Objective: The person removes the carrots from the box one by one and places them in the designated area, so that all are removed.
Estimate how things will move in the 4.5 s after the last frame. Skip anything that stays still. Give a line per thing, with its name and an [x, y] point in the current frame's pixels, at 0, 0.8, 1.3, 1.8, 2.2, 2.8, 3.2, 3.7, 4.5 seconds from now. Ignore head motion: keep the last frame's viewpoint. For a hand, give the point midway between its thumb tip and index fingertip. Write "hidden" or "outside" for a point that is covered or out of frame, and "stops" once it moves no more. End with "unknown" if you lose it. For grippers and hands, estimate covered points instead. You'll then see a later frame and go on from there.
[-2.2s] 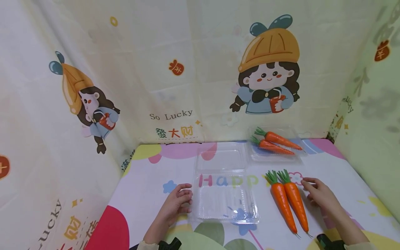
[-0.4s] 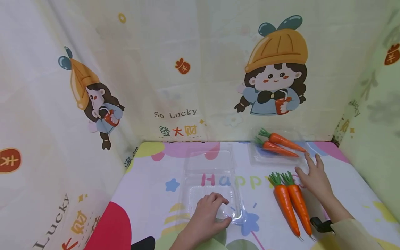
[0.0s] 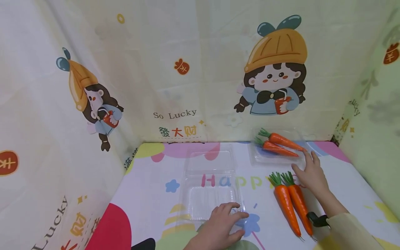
empty clear plastic clamshell box: [211, 190] [211, 189] [206, 188] [197, 188] [187, 184] [178, 182] [174, 180] [172, 179] [169, 179]
clear plastic clamshell carrot box: [277, 149] [279, 148] [279, 148] [278, 147] [274, 148] [260, 148] [251, 149] [244, 151] [237, 161]
orange carrot with green top: [283, 142] [283, 142] [283, 142] [284, 141] [279, 141] [266, 142] [257, 144] [250, 146] [241, 157]
orange carrot with green top: [277, 149] [277, 149] [277, 149] [277, 149] [273, 149] [260, 150] [251, 151] [245, 154] [237, 166]
left hand: [247, 228] [245, 228] [239, 224] [224, 219] [214, 214] [204, 208] [198, 205] [196, 202] [193, 201]
right hand: [303, 160] [301, 160] [309, 158] [299, 150] [289, 153] [276, 156] [266, 158] [259, 163] [255, 175]

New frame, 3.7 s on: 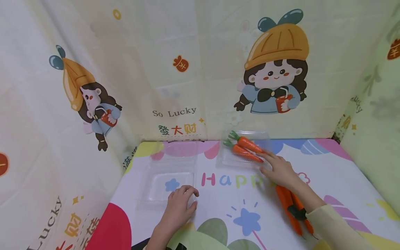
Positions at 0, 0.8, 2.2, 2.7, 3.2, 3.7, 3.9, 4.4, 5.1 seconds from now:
clear plastic clamshell carrot box: [244, 150] [238, 160] [237, 161] [237, 163] [236, 168] [235, 171] stops
orange carrot with green top: [250, 145] [242, 156] [243, 157] [243, 159] [241, 165] [241, 167] [241, 168] [241, 171] [242, 172]
orange carrot with green top: [245, 153] [238, 165] [238, 165] [237, 167] [236, 173] [235, 176] stops
left hand: [196, 202] [193, 201] [210, 174] [210, 176] [209, 183] [209, 185] [209, 185] [208, 188] [207, 190]
right hand: [260, 162] [255, 174] [269, 172] [269, 176] [267, 183] [268, 188] stops

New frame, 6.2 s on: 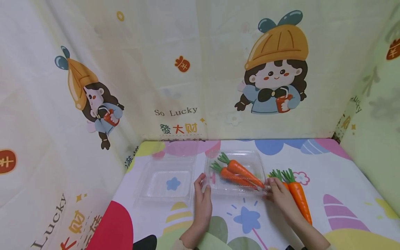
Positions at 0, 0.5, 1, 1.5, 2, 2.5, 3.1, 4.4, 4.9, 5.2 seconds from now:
orange carrot with green top: [242, 172] [242, 172] [242, 172] [242, 172] [242, 172] [242, 172] [244, 183] stops
orange carrot with green top: [236, 178] [236, 178] [236, 178] [236, 178] [236, 178] [236, 178] [237, 189] stops
left hand: [206, 181] [203, 172] [202, 157] [202, 145] [203, 143] [207, 149] [209, 158] [207, 171] [206, 176] [207, 176]
right hand: [269, 182] [267, 176] [269, 158] [266, 147] [262, 150] [259, 153] [256, 163] [246, 171] [236, 180] [236, 180]

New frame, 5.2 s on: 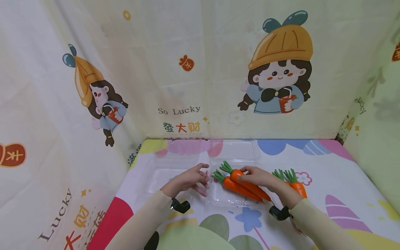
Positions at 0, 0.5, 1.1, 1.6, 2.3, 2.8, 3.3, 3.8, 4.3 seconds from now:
orange carrot with green top: [247, 183] [248, 182] [248, 171] [250, 173] [260, 175] [275, 175] [292, 180] [313, 191] [317, 197]
right hand: [239, 179] [241, 176] [251, 162] [255, 162] [266, 164] [282, 163] [300, 169] [320, 178] [321, 183]

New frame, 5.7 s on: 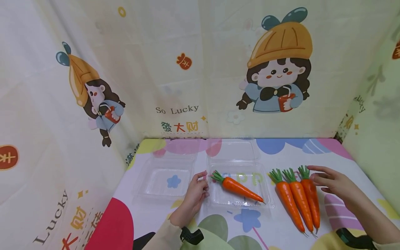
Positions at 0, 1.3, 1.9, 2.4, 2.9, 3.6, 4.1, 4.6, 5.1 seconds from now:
orange carrot with green top: [239, 189] [239, 189] [239, 189] [239, 188] [235, 190] [235, 188] [233, 185] [234, 180] [240, 180]
right hand: [312, 173] [267, 170] [241, 187] [232, 191] [228, 189] [227, 186] [227, 180] [229, 169] [238, 166]

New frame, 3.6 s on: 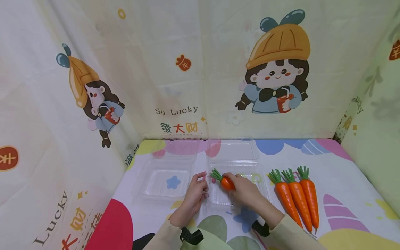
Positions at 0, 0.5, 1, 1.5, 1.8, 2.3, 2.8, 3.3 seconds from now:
orange carrot with green top: [234, 188] [232, 186] [233, 180] [239, 180] [245, 182] [260, 185] [284, 190] hidden
right hand: [226, 186] [226, 181] [228, 170] [237, 167] [245, 167] [261, 168] [287, 174] unknown

